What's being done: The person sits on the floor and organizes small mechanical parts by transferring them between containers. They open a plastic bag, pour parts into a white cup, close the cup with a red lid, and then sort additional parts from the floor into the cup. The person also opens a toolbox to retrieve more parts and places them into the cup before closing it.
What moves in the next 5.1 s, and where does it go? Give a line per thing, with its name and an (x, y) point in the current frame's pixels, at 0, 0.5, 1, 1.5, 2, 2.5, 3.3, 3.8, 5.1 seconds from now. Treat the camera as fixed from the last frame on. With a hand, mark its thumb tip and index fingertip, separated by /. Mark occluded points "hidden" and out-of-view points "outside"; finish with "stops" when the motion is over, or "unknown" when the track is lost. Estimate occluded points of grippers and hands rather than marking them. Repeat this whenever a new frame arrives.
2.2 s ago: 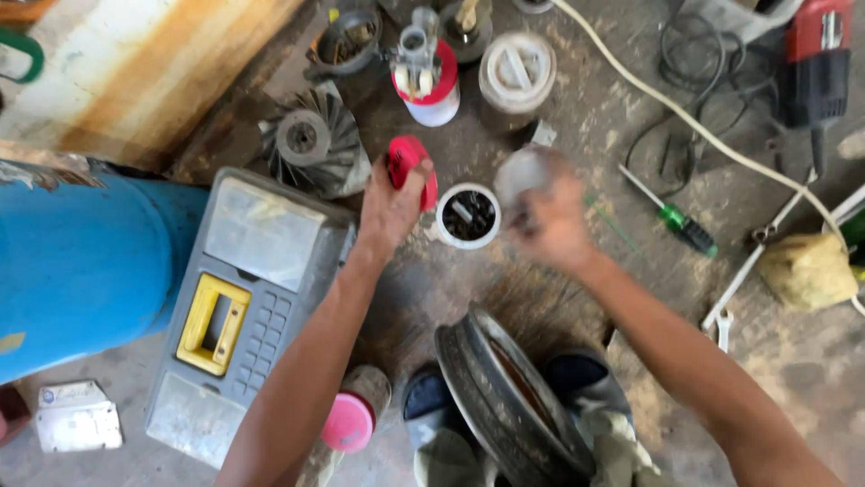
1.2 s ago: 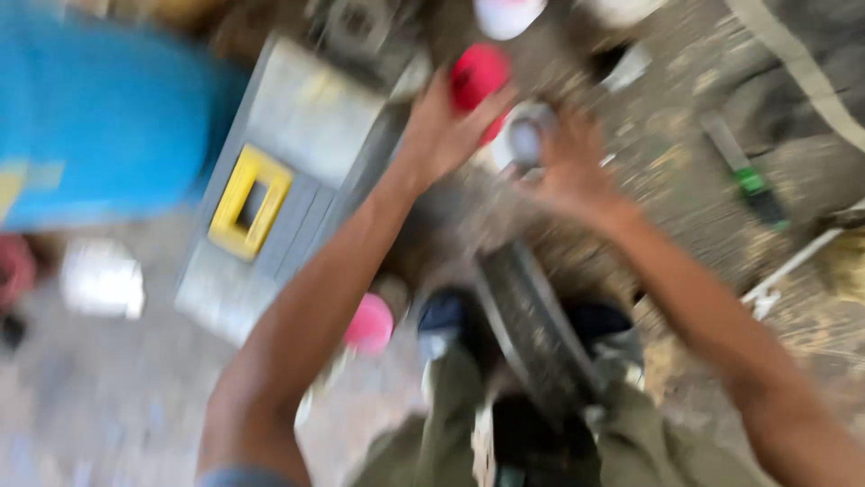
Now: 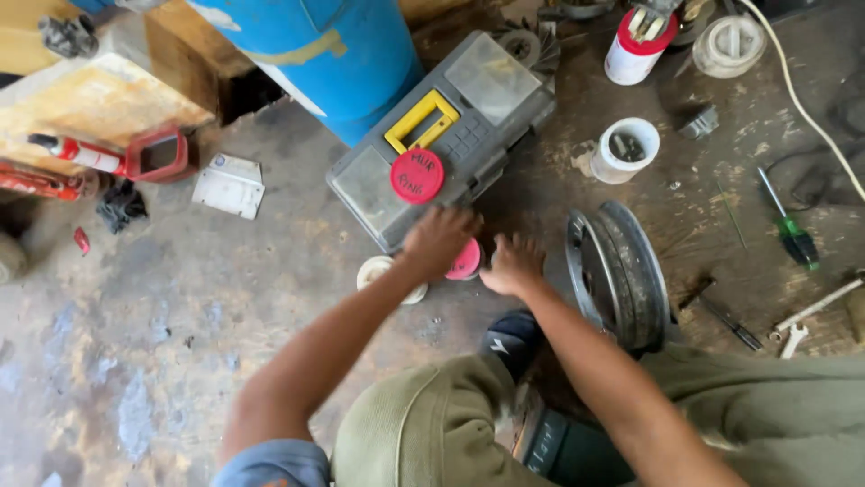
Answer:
red lid marked MUR RING: (416, 176) (416, 176) (416, 176) (416, 176) (416, 176) (416, 176) (507, 199) stops
pink lid marked NEW: (462, 260) (476, 257) (466, 198) (418, 200) (411, 198) (447, 214) (465, 241) (477, 246) (458, 244)
small white-rimmed parts jar: (474, 262) (484, 266) (455, 245) (455, 245) (455, 245) (455, 245) (471, 256) (481, 262) hidden
left hand: (458, 247)/(469, 228) (470, 257)/(486, 230) (472, 225)/(460, 205) (437, 199)/(407, 200) (430, 200)/(403, 198) (470, 236)/(434, 196) (482, 268)/(459, 217) (479, 274)/(481, 226) (506, 273)/(506, 225)
right hand: (478, 269)/(500, 242) (463, 280)/(491, 237) (485, 256)/(507, 221) (436, 253)/(451, 225) (440, 249)/(454, 238) (488, 274)/(492, 227) (516, 217)/(524, 215) (467, 272)/(489, 232) (461, 279)/(481, 239)

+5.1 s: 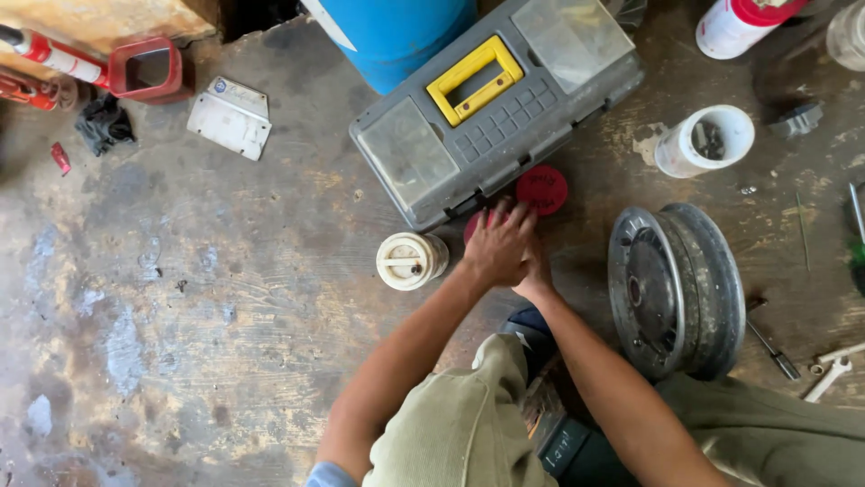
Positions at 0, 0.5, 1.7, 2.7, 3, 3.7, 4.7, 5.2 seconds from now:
pink lid marked NEW: (481, 230) (498, 236) (491, 234) (497, 212) stops
clear toolbox compartment lid: (572, 37) (572, 37) (572, 37) (535, 63) (540, 56) (540, 49) (531, 49) (531, 52)
left hand: (528, 266)/(533, 214) (502, 244)/(500, 213) (430, 244)/(429, 231) (553, 1)/outside outside outside outside outside
right hand: (476, 267)/(503, 226) (480, 265)/(506, 225) (499, 216)/(494, 203) (606, 56)/(603, 39) outside (601, 11)/outside (577, 7)/(576, 1) (549, 19)/(557, 9)

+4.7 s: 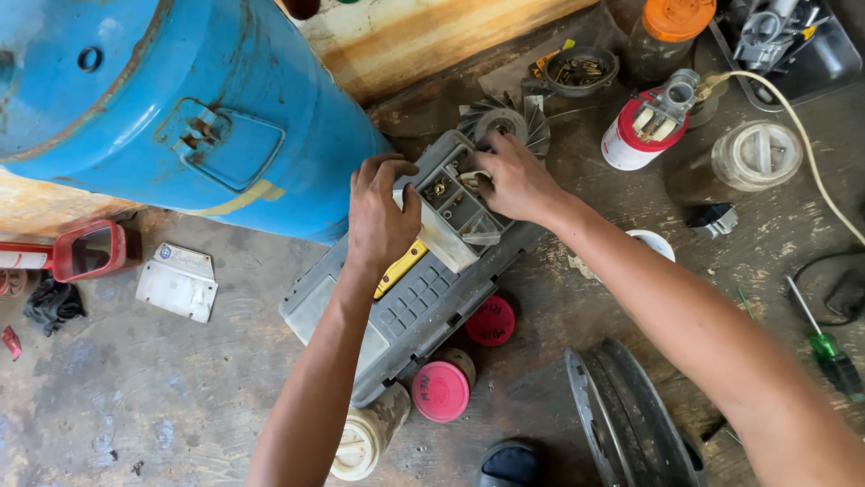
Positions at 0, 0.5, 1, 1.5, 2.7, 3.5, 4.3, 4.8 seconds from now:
right hand: (481, 177)/(480, 171) (457, 193)/(463, 183) (453, 212)/(458, 201) (487, 209)/(477, 202) (477, 154)/(472, 150) (466, 165)/(470, 155) (443, 170)/(452, 165) (477, 198)/(480, 186)

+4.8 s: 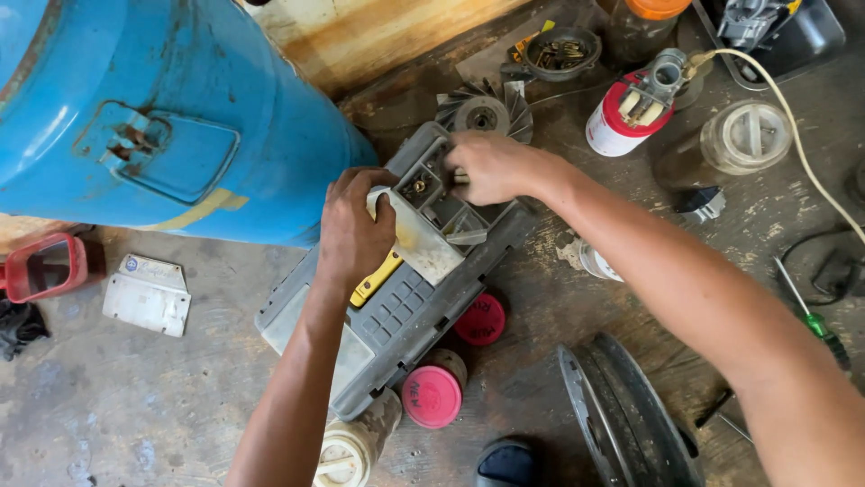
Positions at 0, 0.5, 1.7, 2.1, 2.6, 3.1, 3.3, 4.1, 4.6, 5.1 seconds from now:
clear toolbox compartment lid: (420, 239) (416, 239) (413, 234) (431, 224) (449, 269) stops
silver hex nut: hidden hidden (562, 252) (582, 267) (620, 428) outside outside outside outside outside
left hand: (383, 202)/(396, 184) (378, 197)/(393, 177) (388, 186)/(388, 180) (411, 187)/(410, 175) (598, 433)/(609, 388) outside outside outside outside outside
right hand: (453, 194)/(455, 181) (463, 193)/(466, 184) (576, 262)/(560, 240) (589, 282)/(578, 257) (653, 470)/(630, 412) outside outside unknown

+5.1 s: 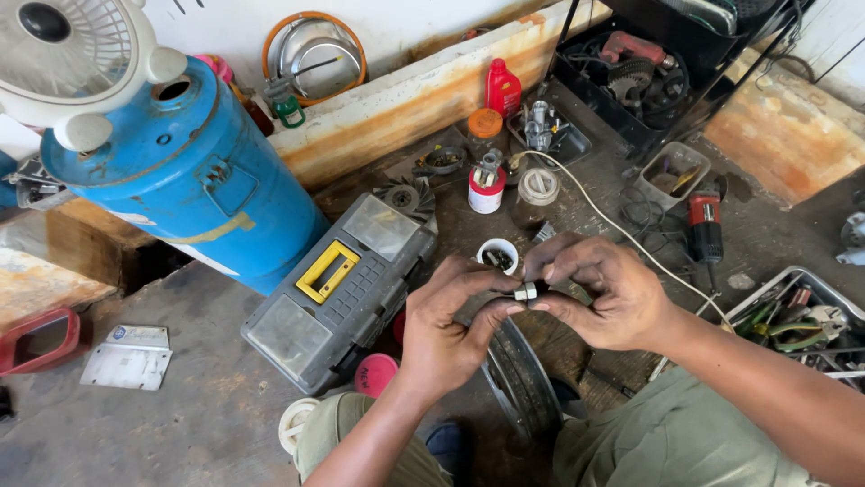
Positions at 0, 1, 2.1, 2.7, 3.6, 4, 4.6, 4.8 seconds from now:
pink lid marked NEW: (377, 375) (377, 375) (384, 353) (293, 304) (277, 304) stops
translucent round inner lid: hidden hidden hidden (371, 347) (400, 307) (435, 340) (404, 326) (404, 326)
small white-rimmed parts jar: (393, 378) (393, 378) (407, 365) (385, 358) (358, 343) (317, 322) stops
small plastic bag of parts: hidden hidden hidden hidden (388, 351) (388, 351) (375, 343) (372, 340)
left hand: (518, 304)/(512, 284) (419, 292)/(393, 243) (380, 366)/(379, 333) (325, 321)/(270, 302) (401, 379)/(368, 347) (381, 356)/(381, 346) (370, 340)/(368, 335) (354, 341)/(357, 338)
right hand: (533, 301)/(549, 276) (441, 271)/(417, 248) (377, 395)/(396, 344) (387, 354)/(398, 329) (431, 311)/(442, 308) (456, 348)/(474, 354) (425, 329)/(422, 329) (407, 327)/(401, 327)

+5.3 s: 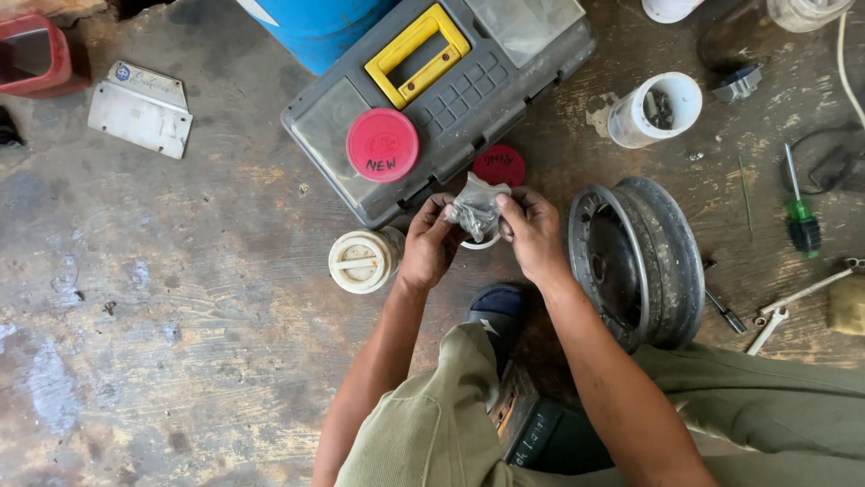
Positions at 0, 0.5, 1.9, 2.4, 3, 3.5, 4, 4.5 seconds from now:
small plastic bag of parts: (477, 207) (479, 216) (492, 208) (494, 206) (495, 204) (501, 219) (498, 205) (487, 201)
left hand: (449, 206)/(456, 202) (475, 211)/(466, 192) (489, 205)/(490, 213) (491, 204)/(485, 205) (524, 230)/(495, 174) (529, 244)/(507, 190) (525, 233)/(477, 161) (481, 201)/(481, 188)
right hand: (500, 196)/(497, 200) (494, 213)/(493, 211) (493, 221)/(497, 218) (509, 205)/(507, 205) (546, 193)/(530, 184) (517, 228)/(505, 206) (521, 227)/(520, 208) (514, 210)/(519, 199)

